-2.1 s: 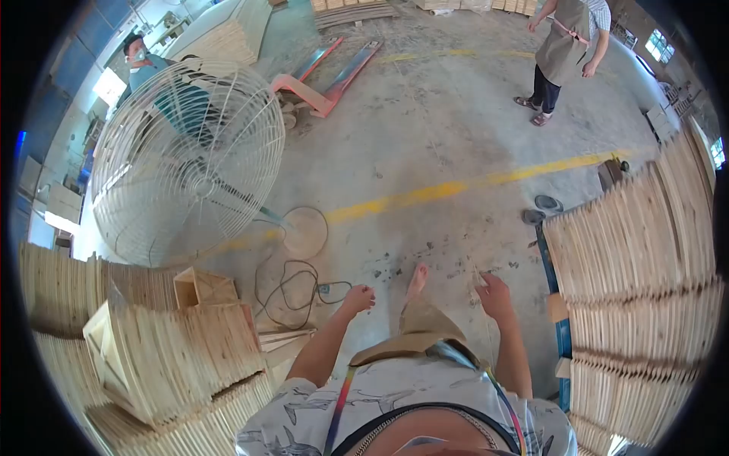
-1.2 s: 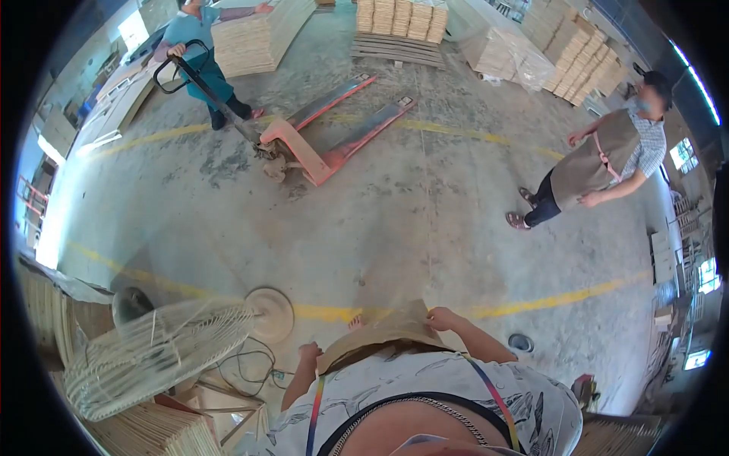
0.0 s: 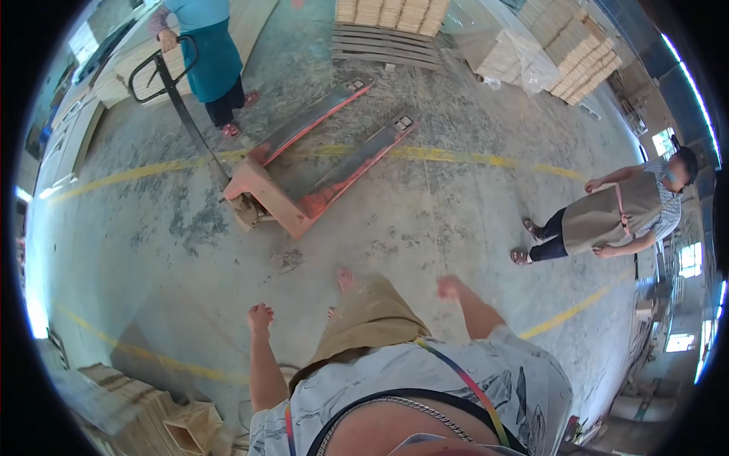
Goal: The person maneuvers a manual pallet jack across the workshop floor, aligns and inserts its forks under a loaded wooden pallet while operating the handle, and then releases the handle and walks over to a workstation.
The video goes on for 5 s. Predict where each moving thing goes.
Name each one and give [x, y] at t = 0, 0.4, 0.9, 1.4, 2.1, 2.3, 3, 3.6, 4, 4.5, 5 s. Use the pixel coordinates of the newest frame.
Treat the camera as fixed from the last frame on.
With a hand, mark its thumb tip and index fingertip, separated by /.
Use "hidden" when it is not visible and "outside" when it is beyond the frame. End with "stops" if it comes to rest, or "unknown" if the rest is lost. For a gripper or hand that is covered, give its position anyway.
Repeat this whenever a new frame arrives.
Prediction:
orange manual pallet jack: [267, 194] [267, 194] [267, 194] [267, 194] [142, 81] [134, 75] [142, 51] [176, 49] [182, 70] [180, 119] [258, 151]
left hand: [267, 303]/[271, 305] [231, 311]/[235, 314] [132, 264]/[137, 268] [122, 65]/[129, 60] [128, 74]/[129, 81] [125, 78]/[129, 85] [160, 18]/[166, 13] [198, 21]/[202, 27] [202, 41]/[206, 47] [229, 64]/[231, 71] [326, 96]/[326, 104]
right hand: [440, 280]/[443, 284] [443, 67]/[432, 73] [185, 119]/[195, 124] [141, 79]/[146, 78] [206, 5]/[214, 12] [154, 41]/[167, 46] [115, 104]/[124, 98] [128, 96]/[127, 97] [124, 127]/[122, 131] [155, 216]/[158, 222] [326, 338]/[335, 340]

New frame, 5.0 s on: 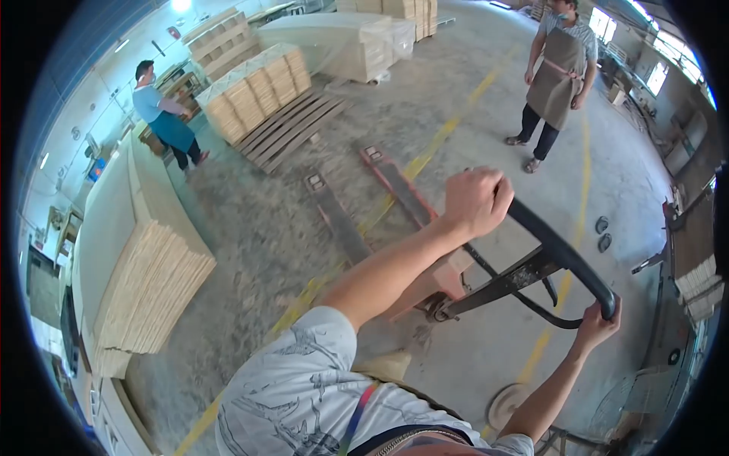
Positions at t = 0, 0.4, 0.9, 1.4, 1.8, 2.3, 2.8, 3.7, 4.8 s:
orange manual pallet jack: [439, 283] [478, 243] [511, 194] [490, 132] [485, 90] [443, 82] [416, 63] [376, 58] [334, 40]
left hand: [512, 181]/[504, 189] [549, 143]/[529, 155] [553, 110]/[541, 121] [508, 78]/[501, 89] [454, 66]/[454, 77] [432, 44]/[432, 55] [423, 38]/[419, 44] [312, 58]/[315, 70] [268, 40]/[273, 45]
right hand: [607, 301]/[611, 295] [620, 200]/[619, 195] [569, 102]/[568, 100] [529, 75]/[528, 74] [498, 64]/[497, 60] [456, 46]/[456, 44] [395, 34]/[394, 31] [363, 38]/[363, 35] [345, 30]/[347, 29]

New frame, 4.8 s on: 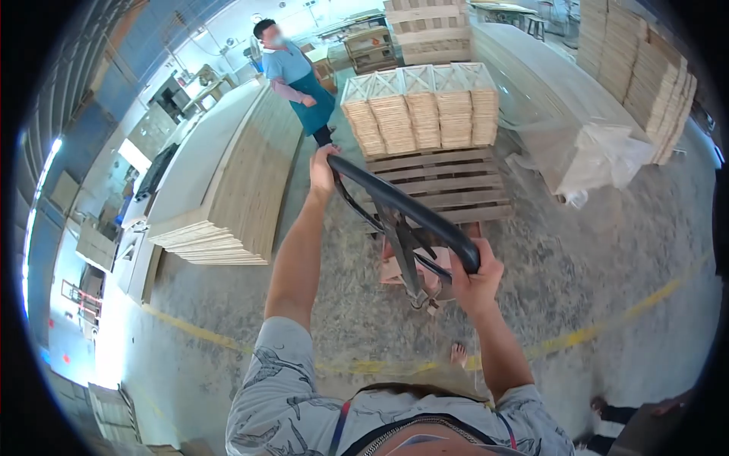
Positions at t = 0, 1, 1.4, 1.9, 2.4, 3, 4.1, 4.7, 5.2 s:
orange manual pallet jack: [416, 260] [450, 270] [448, 296] [491, 268] [490, 292] [461, 317] [467, 292] [453, 287] [470, 333]
left hand: [328, 143]/[342, 153] [330, 315]/[344, 318] [383, 406]/[375, 410] [382, 392]/[375, 402] [406, 392]/[400, 404] [426, 430]/[414, 435] [430, 435]/[417, 439] [432, 438]/[420, 440] [428, 395]/[410, 401]
right hand: [462, 249]/[471, 248] [513, 343]/[518, 338] [549, 375]/[541, 354] [553, 168]/[552, 167] [533, 389]/[534, 384] [498, 421]/[505, 417] [500, 403]/[500, 398] [488, 431]/[495, 430] [519, 380]/[525, 376]

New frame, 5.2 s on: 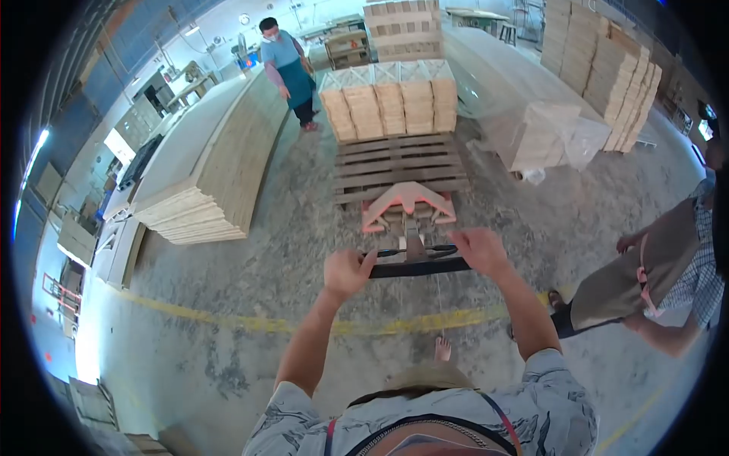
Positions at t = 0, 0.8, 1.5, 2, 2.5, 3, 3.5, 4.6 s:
orange manual pallet jack: [409, 203] [396, 210] [416, 201] [424, 195] [429, 170] [414, 203] [407, 202] [400, 202]
left hand: [381, 266]/[367, 281] [379, 269]/[368, 285] [372, 263]/[360, 277] [372, 306]/[362, 319] [377, 253]/[369, 267] [385, 332]/[373, 342] [388, 338]/[376, 348] [373, 260]/[361, 272]
right hand: [459, 248]/[468, 255] [456, 257]/[468, 264] [453, 252]/[462, 254] [491, 177]/[487, 162] [465, 217]/[467, 216] [455, 342]/[474, 335] [453, 341]/[472, 341] [457, 254]/[472, 260]

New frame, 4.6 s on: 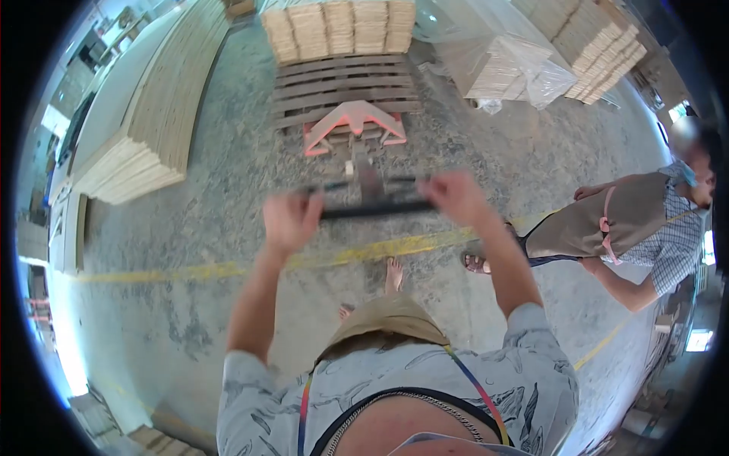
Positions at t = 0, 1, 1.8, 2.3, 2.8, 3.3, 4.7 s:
orange manual pallet jack: [357, 124] [359, 126] [377, 121] [362, 118] [313, 169] [309, 209] [372, 128]
left hand: [326, 196]/[313, 212] [325, 169]/[311, 189] [326, 172]/[313, 189] [345, 281]/[335, 292] [331, 197]/[318, 209] outside [345, 283]/[333, 289]
right hand: [427, 187]/[443, 194] [431, 151]/[447, 164] [431, 171]/[443, 180] [420, 272]/[430, 275] [425, 178]/[434, 183] [340, 216]/[356, 218] [388, 307]/[398, 291]

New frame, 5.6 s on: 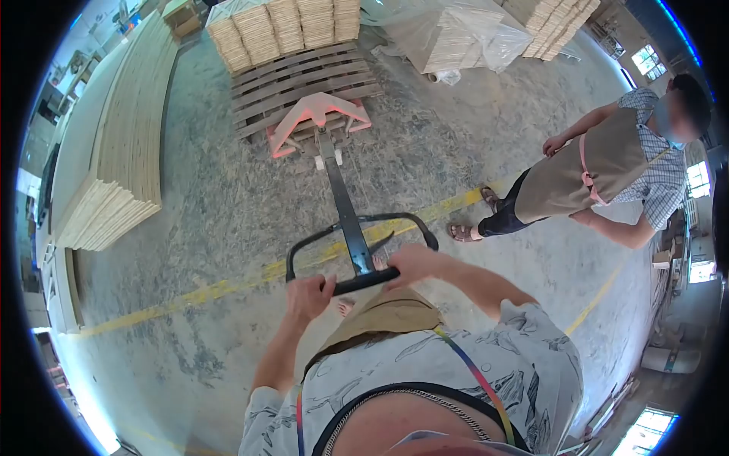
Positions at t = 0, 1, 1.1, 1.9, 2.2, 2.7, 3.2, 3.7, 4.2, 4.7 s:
orange manual pallet jack: [319, 115] [322, 122] [317, 122] [311, 134] [308, 139] [334, 122] [336, 115] [331, 115] [315, 133] [308, 135]
left hand: [337, 277]/[328, 288] [337, 272]/[327, 286] [329, 254]/[320, 271] [324, 274]/[318, 286] [321, 275]/[315, 286] [301, 245]/[293, 258] [310, 255]/[301, 267] [328, 282]/[319, 290] [306, 234]/[297, 249] [318, 262]/[310, 275]
right hand: [392, 289]/[406, 272] [392, 289]/[407, 272] [388, 271]/[403, 253] [381, 282]/[393, 271] [377, 285]/[389, 274] [375, 261]/[385, 249] [386, 275]/[388, 257] [391, 288]/[392, 277] [382, 246]/[390, 231] [387, 273]/[392, 259]

